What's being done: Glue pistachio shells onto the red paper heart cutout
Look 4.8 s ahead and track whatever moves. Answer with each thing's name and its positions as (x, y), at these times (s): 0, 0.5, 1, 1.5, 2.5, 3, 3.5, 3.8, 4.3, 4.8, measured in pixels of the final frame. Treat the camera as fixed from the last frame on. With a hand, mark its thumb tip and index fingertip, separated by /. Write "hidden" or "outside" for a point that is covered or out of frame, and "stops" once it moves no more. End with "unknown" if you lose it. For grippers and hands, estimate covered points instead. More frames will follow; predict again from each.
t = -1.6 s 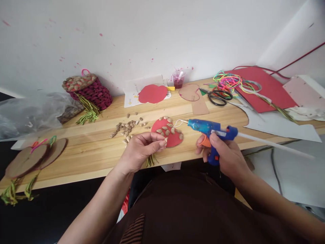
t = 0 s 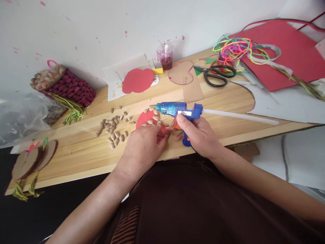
left hand: (164, 135)/(162, 138) (164, 135)/(161, 138) (164, 135)/(162, 138) (165, 135)/(162, 139) (164, 135)/(165, 137) (162, 134)/(165, 137) (156, 147)/(166, 137) (161, 150)/(168, 136) (163, 149)/(167, 135) (168, 153)/(167, 135)

